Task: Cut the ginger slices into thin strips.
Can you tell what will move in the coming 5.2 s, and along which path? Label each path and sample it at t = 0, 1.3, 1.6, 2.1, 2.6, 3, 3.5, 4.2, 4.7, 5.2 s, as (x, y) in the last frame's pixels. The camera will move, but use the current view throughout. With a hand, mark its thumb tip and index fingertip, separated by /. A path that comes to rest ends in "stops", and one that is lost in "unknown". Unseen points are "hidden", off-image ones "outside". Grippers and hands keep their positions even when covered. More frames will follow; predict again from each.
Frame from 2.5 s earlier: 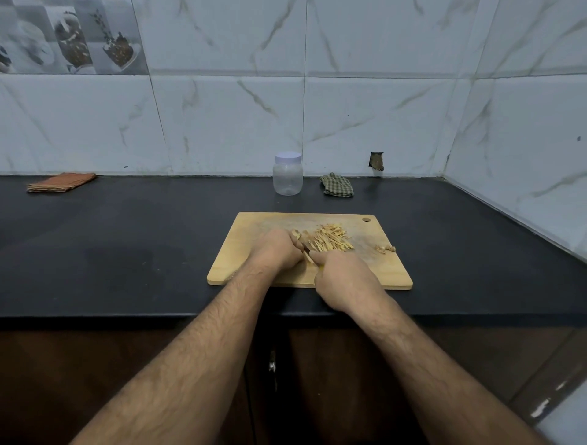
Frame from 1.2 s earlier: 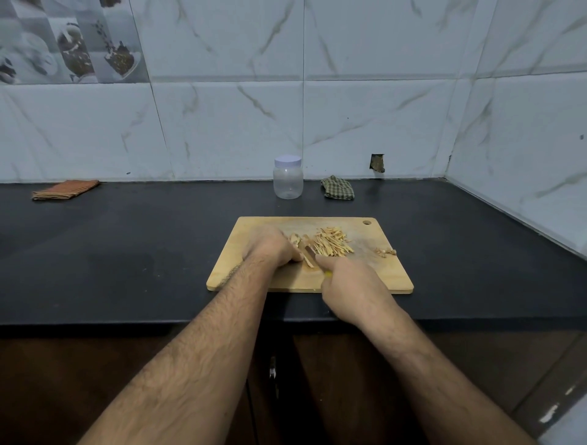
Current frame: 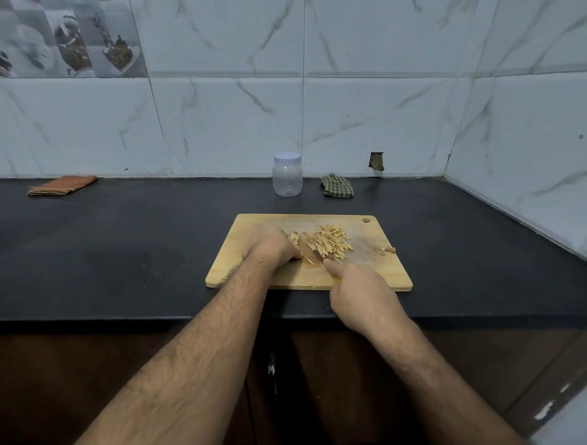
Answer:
small knife with yellow handle: (318, 258) (308, 243) (311, 245) (312, 242) (311, 242) (308, 246) (304, 247) (313, 262) (301, 249) (303, 250)
stack of ginger slices: (294, 238) (294, 237) (295, 241) (295, 240) (298, 253) stops
left hand: (305, 254)/(291, 251) (286, 232)/(293, 220) (293, 236)/(298, 231) (291, 234)/(297, 231) (297, 248)/(296, 245) (296, 257)/(292, 243) (299, 255)/(295, 248) (299, 256)/(295, 247) (300, 256)/(295, 250) (300, 255)/(294, 244)
right hand: (345, 285)/(323, 250) (317, 254)/(310, 255) (317, 264)/(311, 255) (323, 259)/(318, 247) (327, 260)/(322, 253) (322, 257)/(321, 262) (319, 260)/(318, 258) (331, 290)/(328, 283) (316, 266)/(315, 264) (316, 270)/(314, 266)

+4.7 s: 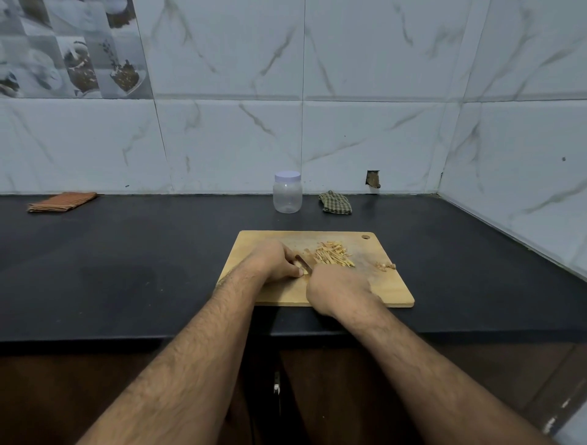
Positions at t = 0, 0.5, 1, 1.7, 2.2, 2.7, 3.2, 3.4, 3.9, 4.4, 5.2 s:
small knife with yellow handle: (305, 266) (307, 267) (318, 276) (304, 263) (319, 283) (306, 262) (301, 261) (312, 273) (317, 271) (305, 265) (302, 265)
right hand: (321, 282)/(318, 281) (320, 286)/(317, 282) (334, 299)/(330, 295) (313, 275)/(314, 274) (336, 310)/(333, 304) (322, 280)/(318, 280) (314, 278)/(313, 276) (330, 295)/(327, 295) (332, 291)/(331, 289) (317, 280)/(317, 279) (313, 275)/(316, 278)

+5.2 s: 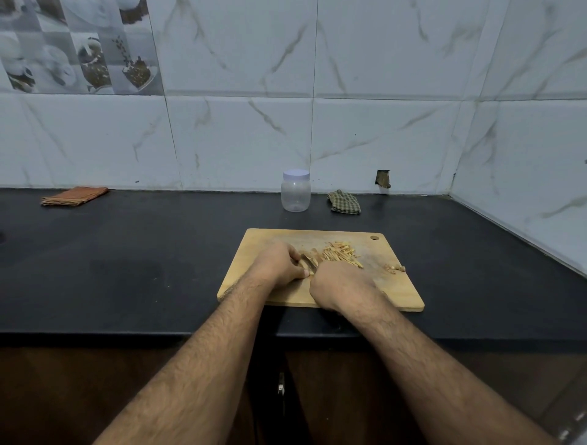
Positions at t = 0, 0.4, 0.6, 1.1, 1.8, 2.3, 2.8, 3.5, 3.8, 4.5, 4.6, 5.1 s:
small knife with yellow handle: (310, 265) (310, 266) (317, 273) (320, 275) (309, 264) (308, 265) (320, 281) (315, 271) (319, 272) (307, 264) stops
right hand: (321, 276)/(324, 279) (320, 281)/(323, 282) (332, 297)/(329, 293) (335, 294)/(332, 291) (321, 278)/(323, 281) (323, 285)/(320, 277) (337, 313)/(334, 302) (326, 288)/(327, 288) (332, 290)/(334, 292) (322, 277)/(322, 280) (321, 277)/(321, 279) (317, 274)/(321, 279)

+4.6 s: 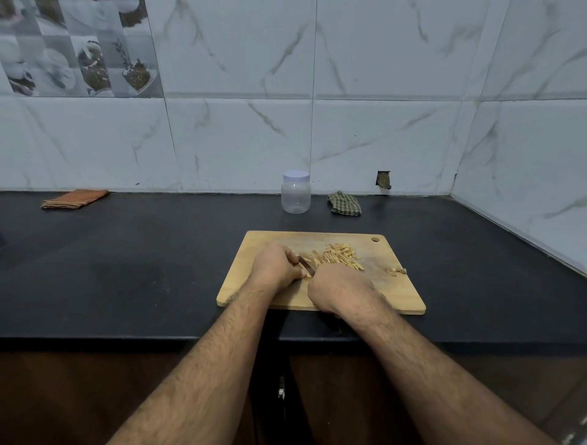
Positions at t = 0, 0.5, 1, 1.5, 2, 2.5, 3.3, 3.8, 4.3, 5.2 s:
small knife with yellow handle: (307, 266) (307, 264) (307, 267) (310, 271) (322, 286) (321, 272) (325, 275) (307, 268) (311, 273) (317, 271)
right hand: (322, 280)/(321, 282) (318, 277)/(321, 281) (317, 280)/(320, 281) (326, 294)/(326, 293) (337, 310)/(334, 307) (335, 292)/(335, 291) (336, 293)/(337, 295) (321, 282)/(322, 285) (327, 298)/(327, 296) (333, 295)/(333, 292)

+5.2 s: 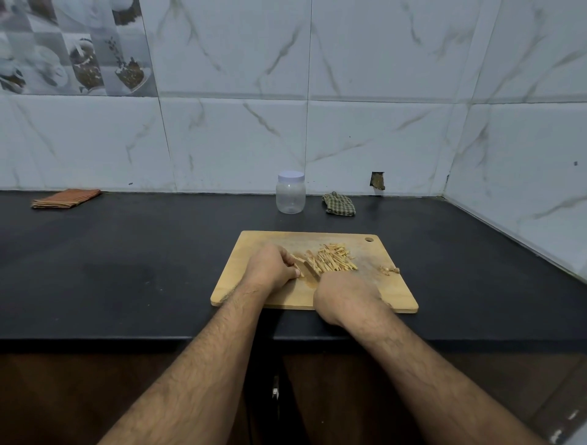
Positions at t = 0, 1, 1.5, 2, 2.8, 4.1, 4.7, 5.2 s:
left hand: (298, 271)/(295, 266) (298, 271)/(294, 268) (299, 270)/(295, 269) (298, 270)/(296, 269) (291, 261)/(292, 266) (290, 259)/(284, 263) (293, 261)/(284, 263) (296, 261)/(286, 265)
right hand: (327, 294)/(327, 291) (318, 288)/(318, 289) (327, 307)/(327, 303) (327, 299)/(327, 296) (326, 290)/(329, 300) (320, 285)/(320, 288) (323, 292)/(321, 292) (325, 296)/(322, 292)

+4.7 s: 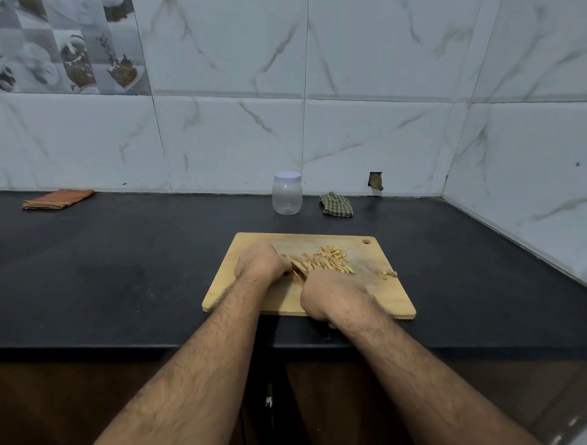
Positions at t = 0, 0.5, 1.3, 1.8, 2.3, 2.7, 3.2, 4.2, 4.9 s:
small knife with yellow handle: (299, 273) (301, 276) (301, 278) (302, 280) (310, 289) (313, 280) (309, 279) (321, 270) (320, 272)
left hand: (288, 264)/(279, 266) (291, 264)/(280, 268) (295, 274)/(286, 273) (295, 273)/(283, 271) (296, 273)/(284, 270) (296, 272)/(286, 272) (296, 272)/(287, 272) (290, 269)/(287, 276) (262, 255)/(271, 250)
right hand: (317, 297)/(316, 297) (319, 301)/(317, 297) (312, 304)/(315, 301) (315, 308)/(315, 304) (324, 318)/(324, 313) (329, 303)/(328, 302) (323, 297)/(325, 298) (333, 284)/(335, 292) (339, 286)/(338, 292)

